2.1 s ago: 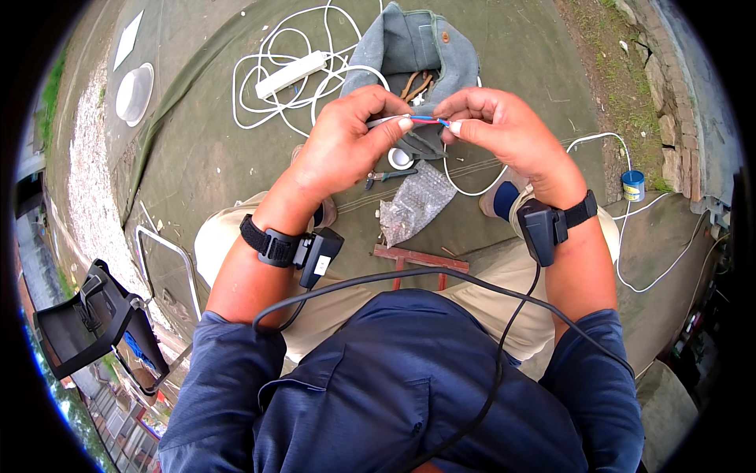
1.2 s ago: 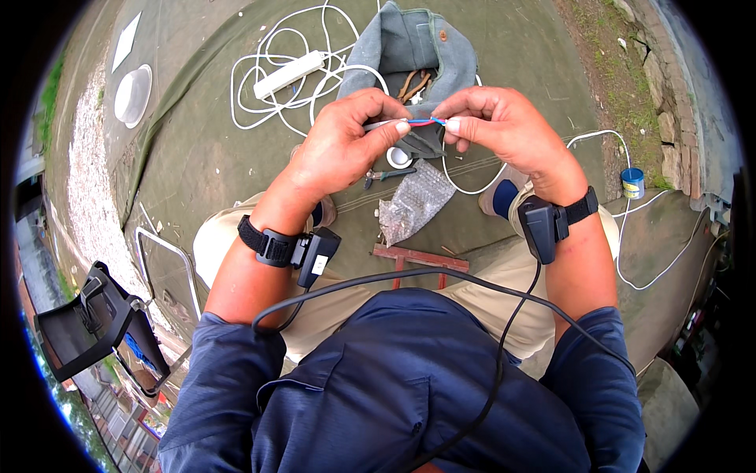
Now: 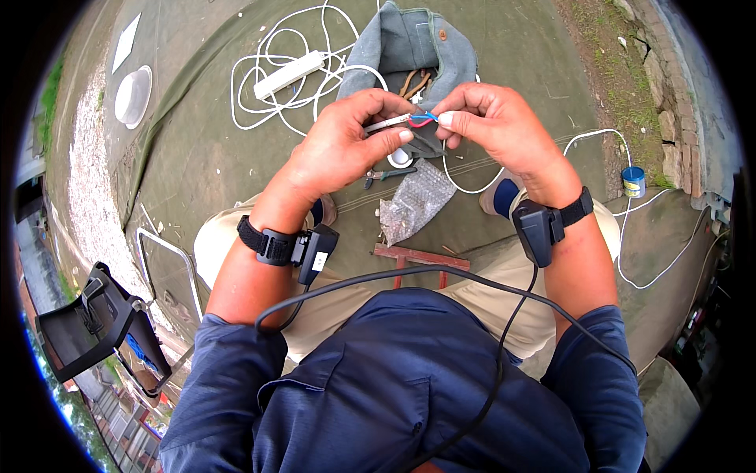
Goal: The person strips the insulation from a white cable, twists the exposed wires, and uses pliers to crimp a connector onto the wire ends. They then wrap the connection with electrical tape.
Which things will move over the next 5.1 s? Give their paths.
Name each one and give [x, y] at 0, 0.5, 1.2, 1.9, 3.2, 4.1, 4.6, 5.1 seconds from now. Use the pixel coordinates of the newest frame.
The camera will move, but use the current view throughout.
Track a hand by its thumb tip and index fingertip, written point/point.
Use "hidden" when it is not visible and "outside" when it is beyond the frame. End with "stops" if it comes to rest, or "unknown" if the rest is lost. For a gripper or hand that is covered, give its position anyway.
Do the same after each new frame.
white power strip cable: [385, 122] [383, 125] [383, 126] [383, 126] [363, 67] stops
left hand: [409, 134]/[409, 114] [411, 130]/[410, 118] [411, 131]/[410, 123] [412, 129]/[408, 121] [410, 119]/[409, 112] [413, 130]/[410, 117] [408, 151]/[432, 142] [401, 159]/[424, 149]
right hand: [446, 117]/[436, 117] [440, 121]/[430, 120] [438, 123]/[427, 124] [434, 123]/[422, 120] [432, 115]/[422, 111] [431, 126]/[426, 130] [439, 148]/[432, 149] [430, 154]/[428, 147]

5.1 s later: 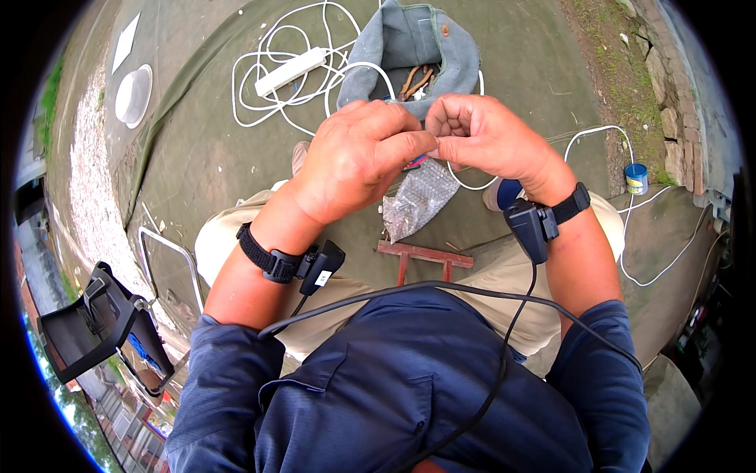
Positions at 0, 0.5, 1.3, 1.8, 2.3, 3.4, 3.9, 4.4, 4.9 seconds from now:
white power strip cable: [369, 64] [369, 64] [365, 64] [364, 64] [364, 63] [403, 162] [401, 165] [414, 171] [417, 171]
left hand: [406, 155]/[430, 144] [401, 150]/[415, 142] [398, 125]/[397, 118] [396, 119]/[394, 108] [396, 127]/[392, 121] [392, 120]/[391, 118] [353, 91]/[353, 80] [382, 118]/[380, 113] [422, 140]/[436, 121]
right hand: [435, 149]/[433, 142] [429, 148]/[425, 131] [410, 135]/[404, 132] [424, 123]/[411, 121] [421, 120]/[410, 119] [418, 127]/[414, 133] [453, 116]/[449, 123] [444, 129]/[444, 138] [427, 157]/[423, 162]

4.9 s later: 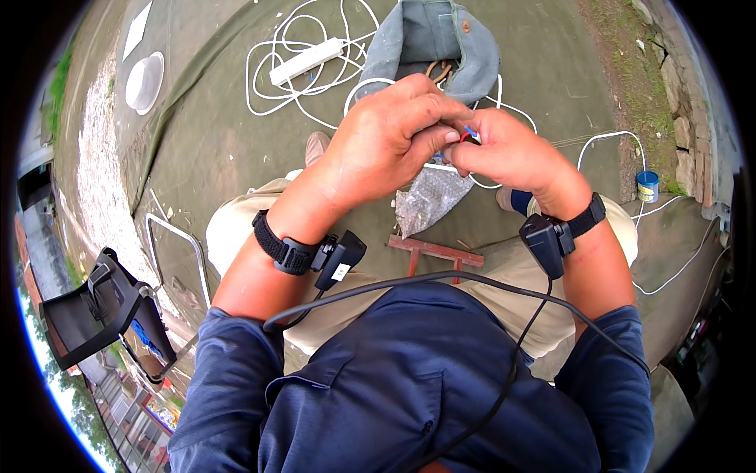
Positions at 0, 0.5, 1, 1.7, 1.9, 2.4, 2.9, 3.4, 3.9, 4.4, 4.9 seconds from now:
white power strip cable: [439, 167] [429, 168] [438, 166] [442, 163] [442, 161] [444, 161] [441, 177] [441, 150] [440, 166] [384, 77] [442, 165]
long white cable: [482, 186] [480, 142] [483, 185] [485, 184] [485, 184] [486, 185] [486, 185] [476, 122] [480, 121] [465, 130] [478, 121]
left hand: [447, 136]/[462, 117] [437, 127]/[437, 129] [432, 115]/[428, 112] [436, 119]/[431, 112] [435, 119]/[431, 112] [425, 115]/[443, 101] [428, 123]/[451, 116] [437, 113]/[433, 118] [422, 124]/[439, 105] [436, 128]/[437, 137] [437, 127]/[440, 119]
right hand: [450, 154]/[445, 158] [463, 158]/[450, 155] [467, 113]/[453, 111] [466, 109]/[453, 111] [467, 107]/[454, 108] [470, 104]/[459, 109] [463, 117]/[456, 128] [455, 119]/[451, 117] [461, 122]/[457, 125] [460, 132]/[457, 121] [459, 127]/[458, 130]

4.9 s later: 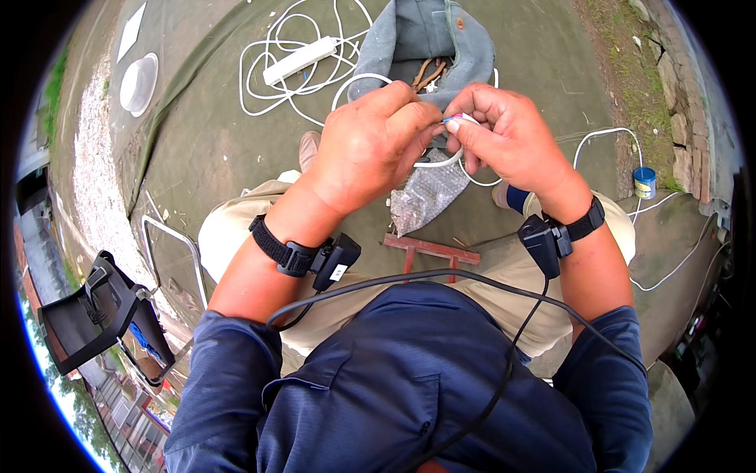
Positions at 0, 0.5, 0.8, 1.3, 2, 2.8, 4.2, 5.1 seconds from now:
white power strip cable: [435, 164] [439, 149] [436, 159] [376, 75] [378, 75] [377, 75] [441, 140] [441, 145]
left hand: [429, 126]/[432, 117] [421, 123]/[428, 110] [425, 128]/[436, 115] [425, 130]/[425, 134] [430, 128]/[426, 130] [430, 132]/[424, 132] [436, 132]/[427, 117] [428, 131]/[426, 119]
right hand: [452, 125]/[451, 128] [461, 122]/[458, 113] [456, 126]/[454, 126] [458, 135]/[455, 122] stops

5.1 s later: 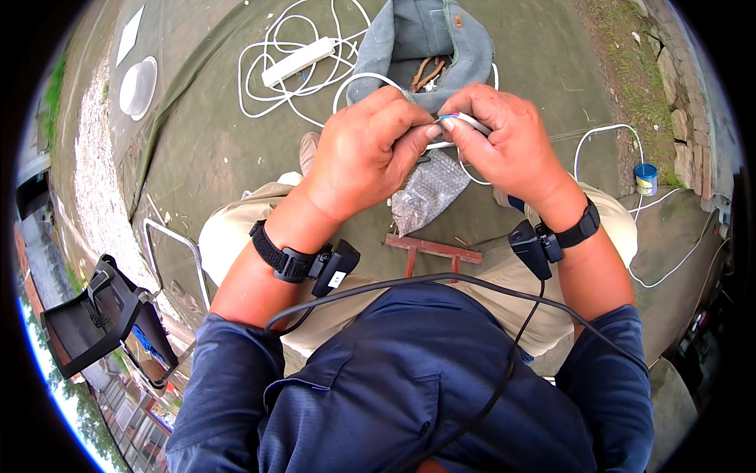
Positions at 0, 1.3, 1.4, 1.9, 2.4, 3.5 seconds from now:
white power strip cable: [439, 145] [438, 145] [437, 148] [431, 151] [361, 72] [403, 112]
long white cable: [475, 123] [476, 116] [478, 113] [465, 116] [477, 118] [479, 183]
left hand: [427, 131]/[424, 119] [418, 113]/[419, 119] [417, 119]/[418, 109] [427, 118]/[422, 115] [428, 116]/[432, 112] [420, 121]/[422, 105]
right hand: [455, 126]/[454, 117] [456, 119]/[453, 111] [457, 115]/[454, 113] [448, 118]/[441, 117] [472, 91]/[445, 89] [465, 112]/[446, 112]

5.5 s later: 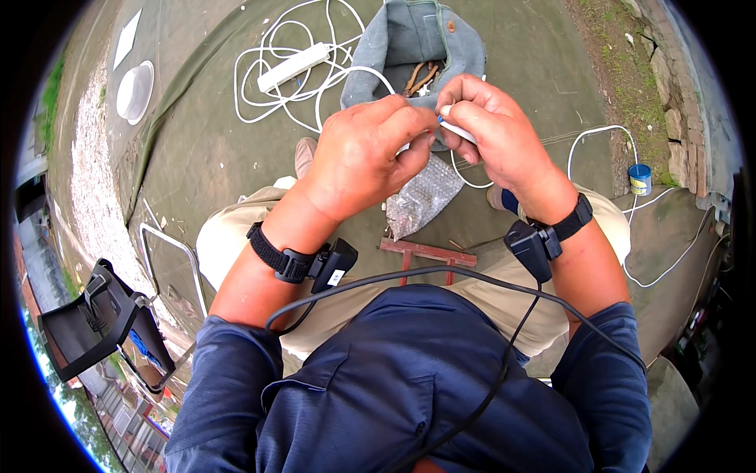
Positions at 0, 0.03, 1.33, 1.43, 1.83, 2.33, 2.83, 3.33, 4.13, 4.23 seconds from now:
white power strip cable: [371, 70] [371, 70] [365, 68] [365, 68] [382, 123] [380, 122] [385, 128] [393, 116] [385, 125] [385, 127]
long white cable: [459, 132] [460, 132] [471, 184] [471, 184] [470, 184] [463, 129] [466, 135] [471, 184] [473, 122] [473, 126]
left hand: [425, 138]/[428, 124] [425, 138]/[428, 126] [414, 126]/[421, 113] [413, 126]/[418, 113] [409, 126]/[413, 117] [408, 124]/[411, 118] [414, 129]/[413, 121] [413, 123]/[408, 109] [407, 131]/[409, 123] [412, 133]/[412, 124]
right hand: [446, 105]/[441, 111] [447, 106]/[441, 112] [448, 116]/[449, 115] [447, 118]/[449, 117] [444, 123]/[430, 114] [446, 131]/[436, 118] [443, 135]/[435, 120] [446, 119]/[438, 109] [449, 126]/[450, 114] [450, 128]/[450, 117]

